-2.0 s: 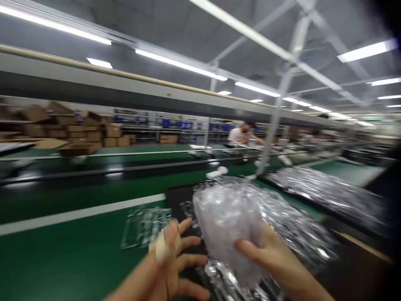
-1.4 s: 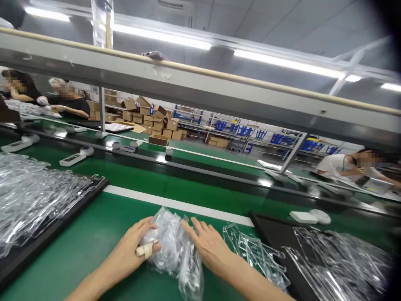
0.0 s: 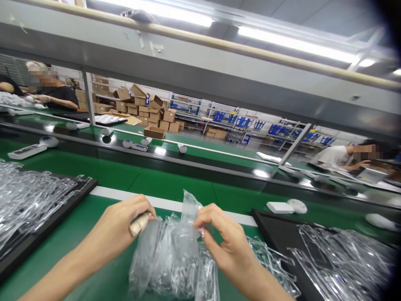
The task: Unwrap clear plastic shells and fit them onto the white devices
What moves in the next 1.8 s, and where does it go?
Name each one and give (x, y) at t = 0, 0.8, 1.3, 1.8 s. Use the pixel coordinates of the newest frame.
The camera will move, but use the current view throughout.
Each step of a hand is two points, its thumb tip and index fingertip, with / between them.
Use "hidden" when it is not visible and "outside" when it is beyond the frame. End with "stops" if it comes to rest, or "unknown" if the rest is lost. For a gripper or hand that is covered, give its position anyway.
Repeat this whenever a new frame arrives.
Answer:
thin clear plastic wrap: (160, 247) (147, 252) (118, 247) (92, 250)
second thin clear plastic wrap: hidden hidden (165, 246) (155, 238)
left hand: (149, 210)/(151, 219) (167, 205)/(162, 204) (140, 218)/(148, 206) (119, 213)/(125, 212)
right hand: (202, 227)/(194, 230) (173, 194)/(169, 191) (177, 220)/(175, 220) (177, 201)/(176, 209)

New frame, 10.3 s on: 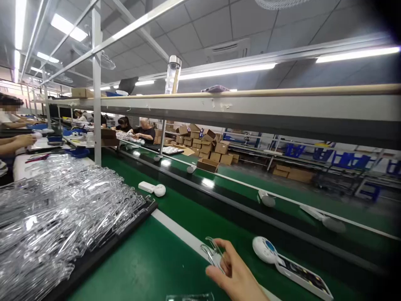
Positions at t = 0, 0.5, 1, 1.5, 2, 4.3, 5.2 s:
white handheld fan with blue center: (152, 189) (147, 186) (194, 167) (246, 255) (229, 236) hidden (152, 178)
white handheld fan with blue center: (288, 266) (288, 266) (288, 266) hidden hidden (210, 214) (232, 248)
clear plastic shell: (213, 254) (223, 260) (236, 268) (255, 279) (236, 262) hidden hidden
clear plastic shell: hidden hidden hidden hidden hidden outside (246, 270)

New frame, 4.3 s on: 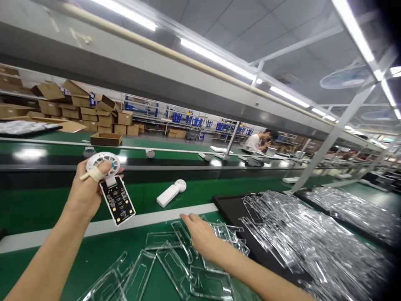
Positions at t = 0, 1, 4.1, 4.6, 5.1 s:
white handheld fan with blue center: (112, 188) (127, 201) hidden hidden hidden
clear plastic shell: (184, 238) (142, 213) hidden hidden hidden
clear plastic shell: hidden hidden (160, 204) (174, 211) (186, 216)
left hand: (113, 165)/(102, 158) (121, 167)/(125, 167) (127, 169)/(137, 169) unknown
right hand: (197, 239)/(180, 222) (148, 217)/(145, 187) (157, 208)/(160, 182) unknown

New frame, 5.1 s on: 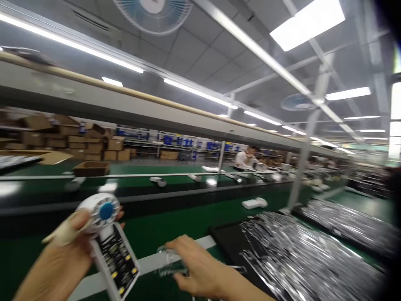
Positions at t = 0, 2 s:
clear plastic shell: (172, 261) (86, 246)
right hand: (174, 278)/(161, 248) outside

